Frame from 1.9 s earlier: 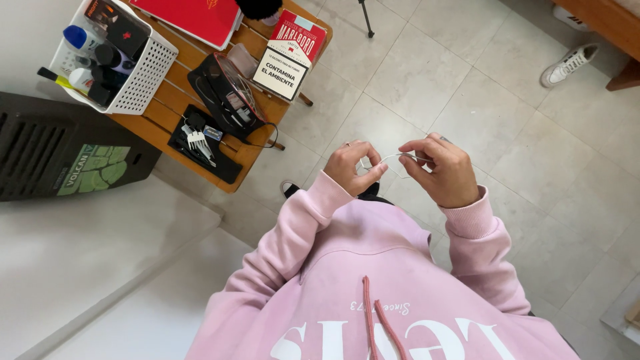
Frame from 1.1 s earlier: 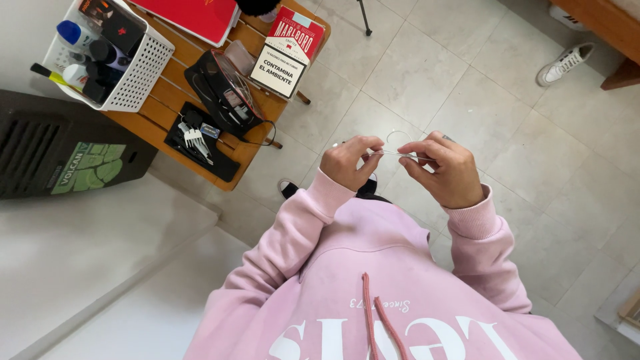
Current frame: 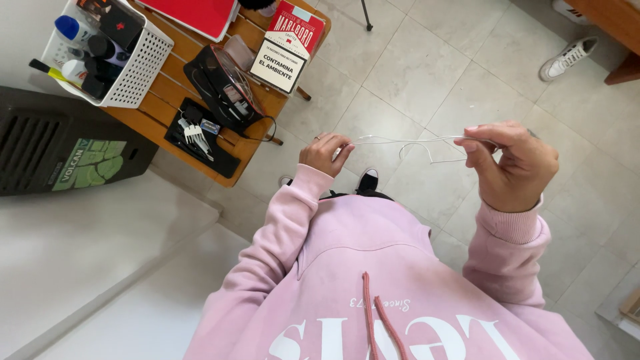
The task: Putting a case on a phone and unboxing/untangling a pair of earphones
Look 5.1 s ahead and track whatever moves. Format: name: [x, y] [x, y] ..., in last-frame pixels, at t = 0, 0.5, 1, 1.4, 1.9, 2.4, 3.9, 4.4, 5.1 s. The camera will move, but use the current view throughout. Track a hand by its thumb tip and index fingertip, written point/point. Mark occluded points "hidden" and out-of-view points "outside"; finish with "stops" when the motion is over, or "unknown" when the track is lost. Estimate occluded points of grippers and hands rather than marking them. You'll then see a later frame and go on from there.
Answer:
white wired earphones: [410, 142] [433, 132] [443, 135] [409, 155] [370, 129] [380, 149] [316, 150] [315, 159] [249, 177]
left hand: [352, 145]/[348, 145] [353, 156]/[348, 158] [360, 181]/[366, 188] [384, 200]/[406, 199] [373, 141]/[390, 126] [355, 161]/[359, 189] [298, 144]/[319, 155] [300, 159]/[312, 176] [241, 166]/[255, 178]
right hand: [468, 135]/[475, 135] [540, 95]/[545, 100] [535, 88]/[537, 86] [439, 123]/[433, 117] [343, 190]/[342, 182] [374, 139]/[371, 143] [335, 156]/[336, 169] [318, 143]/[323, 155] [245, 176]/[250, 180]

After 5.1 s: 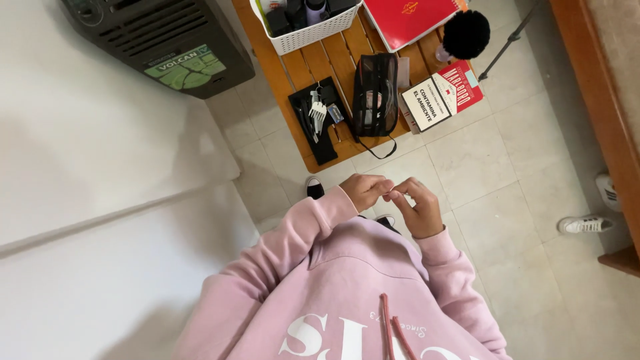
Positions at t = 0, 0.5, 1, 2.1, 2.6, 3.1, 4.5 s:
white wired earphones: [389, 194] [358, 173] [364, 149] [416, 87] [407, 99] [387, 110] [377, 104]
left hand: [393, 182]/[388, 197] [364, 162]/[363, 174] [368, 133]/[370, 139] [408, 78]/[405, 77] [402, 93]/[394, 90] [380, 118]/[378, 101] [369, 106]/[368, 111]
right hand: [388, 192]/[389, 196] [368, 167]/[369, 168] [379, 131]/[379, 129] [420, 80]/[414, 76] [404, 87]/[399, 82] [389, 94]/[386, 89] [397, 104]/[397, 84]

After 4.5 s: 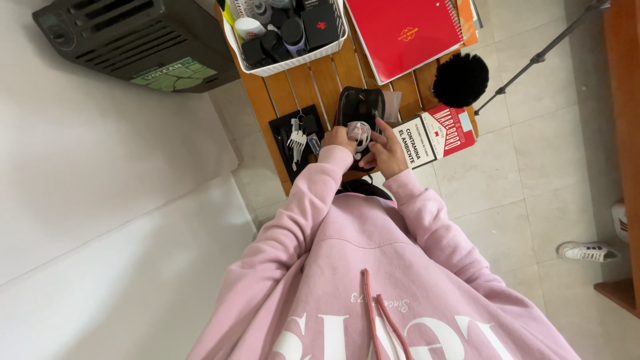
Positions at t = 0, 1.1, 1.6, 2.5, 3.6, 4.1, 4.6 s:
white wired earphones: [358, 136] [360, 112] [360, 110] [359, 107] [365, 135] [382, 190] [448, 261]
left hand: [350, 138]/[349, 142] [360, 112]/[354, 111] [359, 120]/[358, 101] [360, 115]/[361, 109] [374, 139]/[365, 152] [382, 182]/[369, 198] [451, 245]/[443, 250]
right hand: [373, 145]/[378, 121] [374, 151]/[378, 130] [371, 151]/[372, 135] [374, 146]/[369, 138] [382, 148]/[381, 130] [388, 186]/[380, 163] [459, 267]/[465, 254]

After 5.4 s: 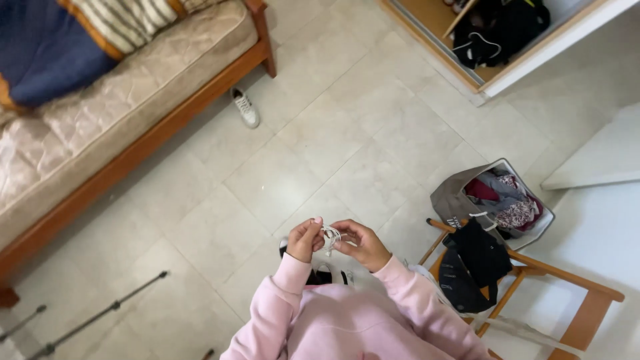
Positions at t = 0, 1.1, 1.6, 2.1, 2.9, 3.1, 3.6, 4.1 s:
white wired earphones: [330, 238] [391, 19] outside outside outside outside outside outside
left hand: [319, 217]/[323, 231] [395, 1]/[385, 12] outside outside outside outside outside outside

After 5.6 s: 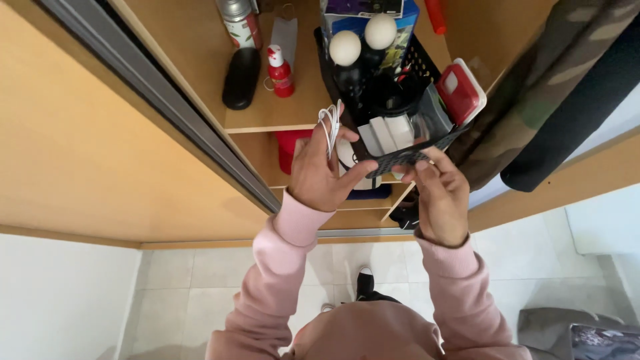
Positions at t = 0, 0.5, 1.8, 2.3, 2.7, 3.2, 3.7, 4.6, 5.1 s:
white wired earphones: [330, 128] [341, 137] [324, 103] [324, 81] [386, 168] [486, 333] outside outside outside
black perforated plastic basket: [395, 105] [392, 99] [384, 71] [384, 65] [384, 65] [384, 65] hidden hidden hidden
white outer earphone package: [399, 131] [410, 110] [358, 79] [410, 52] [410, 187] outside outside outside outside
left hand: [372, 164]/[333, 109] [391, 165]/[345, 121] [364, 119]/[333, 85] [355, 93]/[334, 69] [403, 189]/[402, 163] outside/[504, 332] outside outside outside
right hand: [420, 163]/[418, 147] [412, 122]/[415, 109] [361, 66]/[363, 64] [441, 27]/[451, 28] [442, 183]/[444, 185] outside outside outside outside

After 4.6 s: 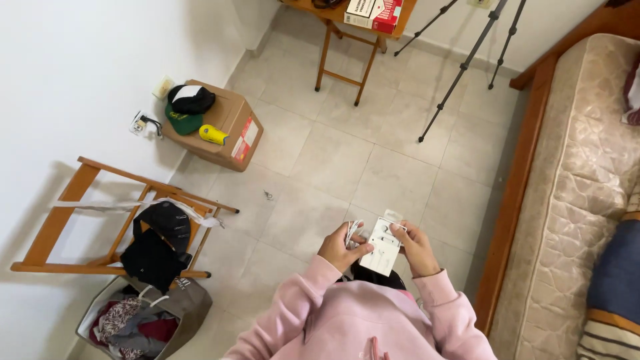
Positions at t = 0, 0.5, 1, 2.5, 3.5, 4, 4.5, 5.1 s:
white wired earphones: [352, 233] [366, 110] [357, 36] outside outside outside outside outside
white outer earphone package: [382, 248] [396, 114] [377, 34] outside stops
small white inner box with earbud picture: [387, 233] [397, 104] [416, 24] outside outside outside outside outside
left hand: [371, 249]/[362, 227] [385, 121]/[372, 110] [373, 37]/[361, 37] outside outside outside outside outside
right hand: [389, 226]/[386, 232] [399, 97]/[398, 102] [422, 12]/[418, 19] outside outside outside outside outside

